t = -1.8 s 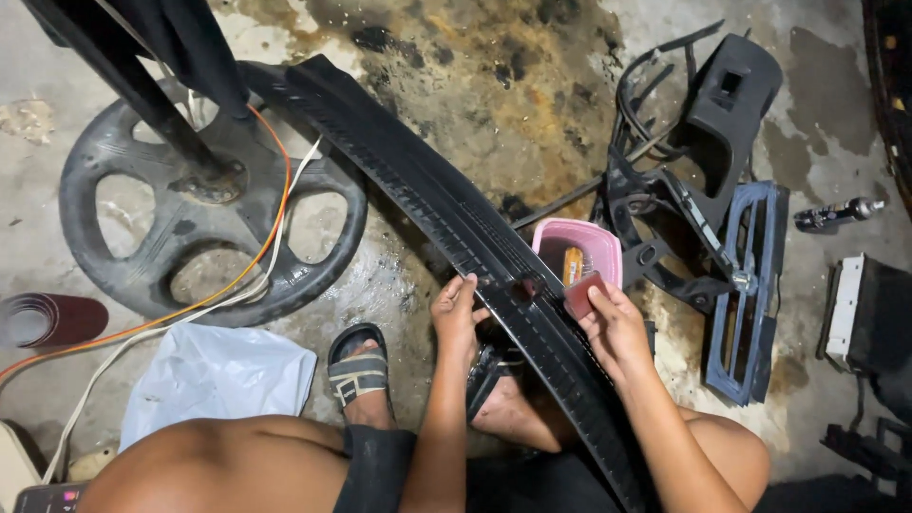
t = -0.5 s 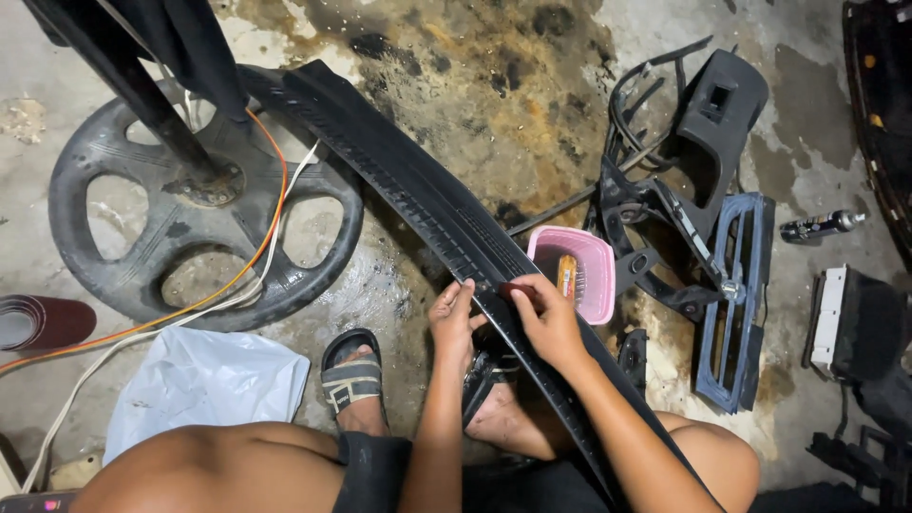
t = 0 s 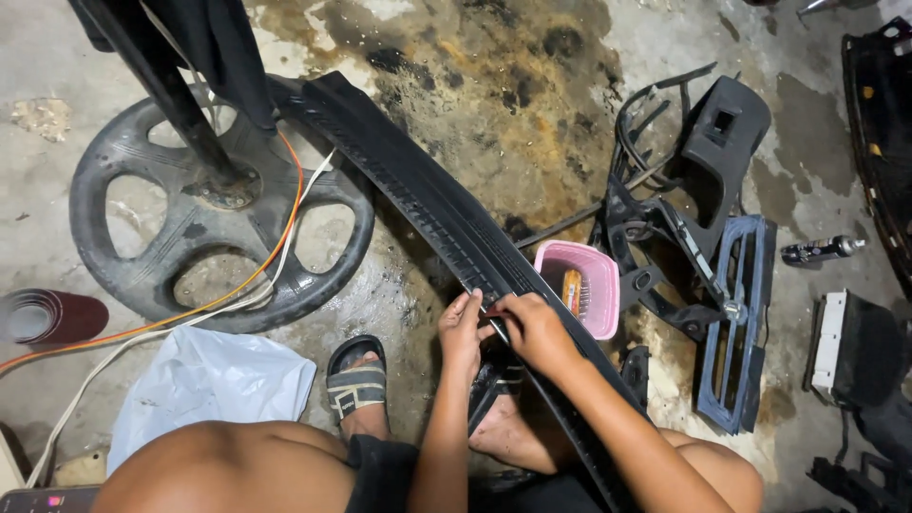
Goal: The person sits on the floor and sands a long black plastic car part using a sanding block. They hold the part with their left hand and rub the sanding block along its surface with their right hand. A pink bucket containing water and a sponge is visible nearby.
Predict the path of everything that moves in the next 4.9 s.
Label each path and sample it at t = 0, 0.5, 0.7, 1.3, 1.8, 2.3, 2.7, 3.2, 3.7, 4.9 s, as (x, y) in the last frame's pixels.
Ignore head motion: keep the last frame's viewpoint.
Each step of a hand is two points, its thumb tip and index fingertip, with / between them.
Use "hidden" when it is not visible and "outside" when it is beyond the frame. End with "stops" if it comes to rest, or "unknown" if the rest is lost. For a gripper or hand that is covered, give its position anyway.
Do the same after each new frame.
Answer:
reddish-brown sanding block: (497, 309) hidden hidden hidden hidden (584, 287) (581, 292) (557, 299) (525, 298) (490, 317)
left hand: (478, 291)/(479, 287) (467, 295)/(477, 297) (469, 290)/(478, 295) (463, 296)/(474, 299) (462, 296)/(473, 297) (475, 291)/(480, 289) (501, 301)/(487, 293) (491, 284)/(493, 284) (483, 283)/(490, 289) (474, 290)/(488, 304)
right hand: (507, 319)/(497, 311) (508, 316)/(498, 309) (512, 309)/(503, 305) (500, 319)/(488, 311) (496, 317)/(485, 309) (582, 288)/(582, 282) (577, 292)/(580, 283) (555, 301)/(550, 286) (531, 302)/(518, 293) (495, 322)/(482, 319)

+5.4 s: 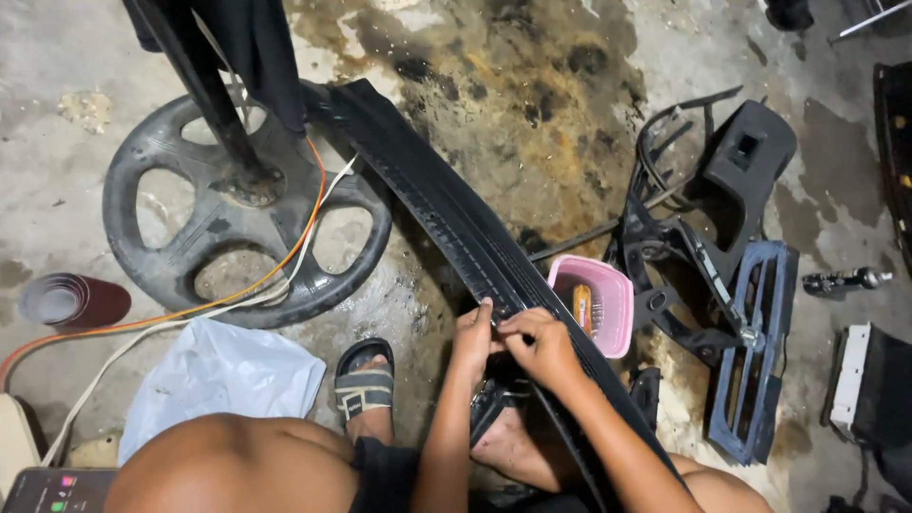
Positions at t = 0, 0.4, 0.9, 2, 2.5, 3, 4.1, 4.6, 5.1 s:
long black plastic car cowl panel: (484, 254) (486, 254) (494, 257) (504, 264) (512, 264) (500, 259) (500, 254) stops
reddish-brown sanding block: (521, 322) (535, 314) (553, 304) (608, 316) (572, 320) (592, 301) (571, 312) (562, 311) (558, 316)
left hand: (488, 299)/(503, 312) (483, 303)/(497, 316) (496, 297)/(513, 310) (510, 322)/(508, 312) (505, 318)/(510, 312) (504, 298)/(509, 304) (551, 315)/(549, 308) (545, 311)/(535, 308) (547, 309)/(543, 296)
right hand: (511, 333)/(501, 334) (504, 332)/(495, 334) (560, 307)/(548, 294) (607, 322)/(605, 309) (569, 327)/(568, 312) (590, 306)/(589, 288) (562, 314)/(570, 291) (559, 311)/(565, 292) (552, 319)/(556, 297)

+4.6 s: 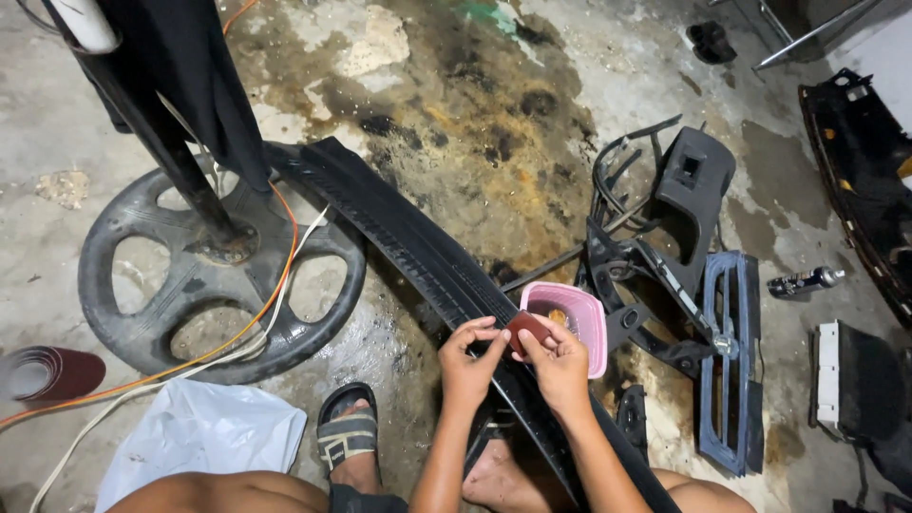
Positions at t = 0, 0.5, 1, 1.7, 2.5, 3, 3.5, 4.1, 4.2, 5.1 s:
reddish-brown sanding block: (526, 333) (523, 339) (523, 347) (512, 347) (517, 354) (513, 342) hidden hidden hidden hidden
left hand: (509, 335)/(499, 333) (511, 333)/(507, 320) (512, 338)/(508, 329) (502, 335)/(501, 335) (513, 345)/(505, 335) (452, 324)/(447, 326) (460, 330)/(461, 332) stops
right hand: (523, 333)/(528, 315) (518, 342)/(520, 320) (512, 355)/(515, 331) (516, 349)/(513, 351) (511, 353)/(510, 343) (513, 350)/(508, 341) (497, 353)/(481, 347) (477, 362)/(469, 362) (491, 349)/(485, 350) (486, 354)/(480, 355)

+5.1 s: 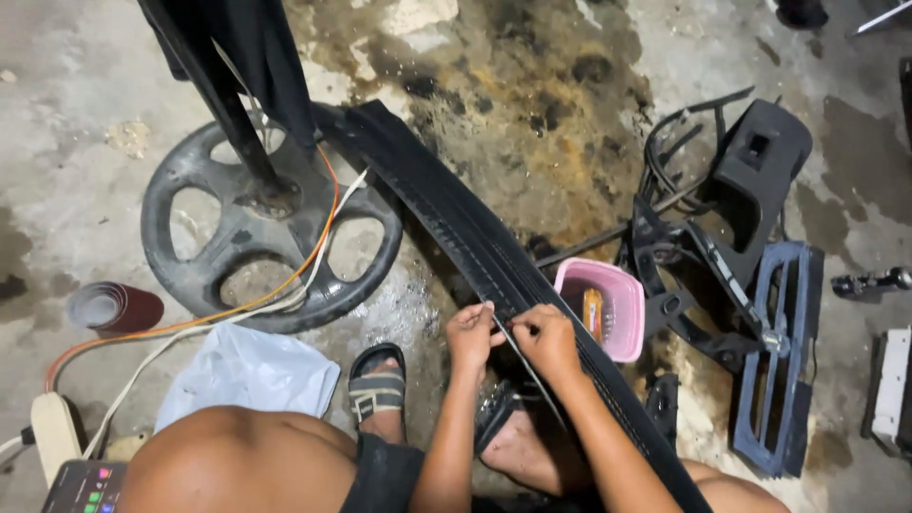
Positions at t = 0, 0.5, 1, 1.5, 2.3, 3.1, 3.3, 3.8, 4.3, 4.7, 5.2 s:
reddish-brown sanding block: hidden hidden hidden hidden hidden (609, 319) (598, 319) (584, 314) (572, 307) hidden hidden
left hand: (491, 304)/(489, 306) (490, 303)/(490, 306) (492, 304)/(491, 305) (492, 303)/(492, 305) (491, 305)/(490, 307) (517, 316)/(506, 308) (516, 319)/(509, 309) (506, 306)/(510, 300) (503, 304)/(508, 306) (499, 300)/(512, 304) (495, 304)/(510, 313)
right hand: (518, 325)/(512, 325) (509, 336)/(501, 336) (518, 329)/(511, 330) (520, 324)/(517, 325) (509, 335)/(500, 331) (609, 316)/(608, 306) (596, 316)/(594, 308) (583, 316)/(580, 302) (573, 308)/(570, 293) (530, 329)/(510, 322) (516, 334)/(495, 327)

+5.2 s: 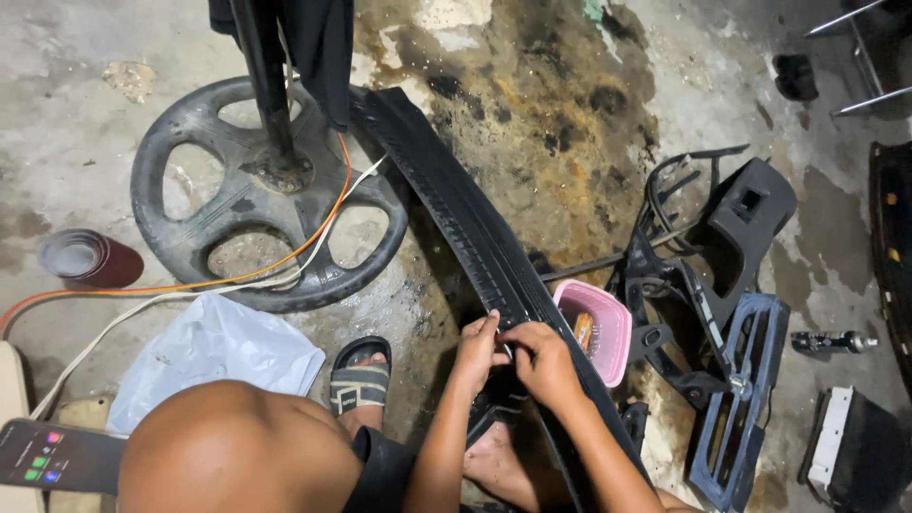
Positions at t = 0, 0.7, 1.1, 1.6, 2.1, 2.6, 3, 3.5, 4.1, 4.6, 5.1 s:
long black plastic car cowl panel: (493, 265) (497, 264) (494, 266) (495, 265) (491, 267) (494, 264) (492, 264) (493, 260) (510, 278) (522, 292) (524, 296)
reddish-brown sanding block: hidden hidden hidden hidden hidden hidden hidden hidden (600, 358) (571, 390) (567, 394)
left hand: (494, 315)/(507, 325) (492, 316)/(506, 326) (494, 313)/(507, 322) (495, 312)/(508, 322) (493, 315)/(506, 323) (498, 315)/(508, 327) (487, 318)/(497, 331) (489, 310)/(498, 324) (503, 310)/(506, 323) (514, 334)/(507, 327) (529, 327)/(513, 323)
right hand: (519, 349)/(500, 339) (522, 347)/(504, 339) (527, 340)/(513, 336) (525, 334)/(515, 333) (520, 335)/(513, 335) (524, 337)/(515, 335) (497, 347)/(489, 347) (500, 346)/(490, 344) (602, 363)/(609, 347) (572, 395)/(572, 377) (566, 399)/(567, 379)

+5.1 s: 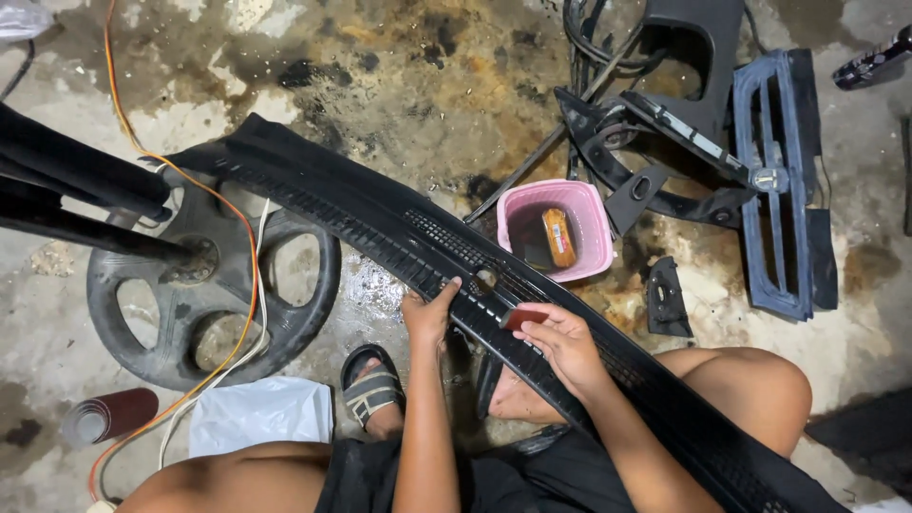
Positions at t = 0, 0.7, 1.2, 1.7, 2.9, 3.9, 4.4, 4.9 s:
long black plastic car cowl panel: (440, 251) (436, 250) (435, 253) (430, 250) (429, 241) (417, 239) (428, 239) (429, 244)
reddish-brown sanding block: (526, 321) (526, 319) (526, 319) (562, 265) (536, 235) hidden hidden hidden
left hand: (458, 278)/(445, 281) (454, 304)/(444, 286) (460, 296)/(442, 288) (461, 294)/(446, 285) (456, 278)/(454, 276) (433, 274)/(460, 277) (446, 277)/(465, 284) (447, 280)/(457, 289)
right hand: (524, 327)/(522, 305) (526, 325)/(521, 304) (526, 327)/(523, 305) (566, 270)/(564, 250) (532, 236)/(527, 228) (475, 304)/(448, 302) (471, 310)/(447, 313) (464, 313)/(439, 318)

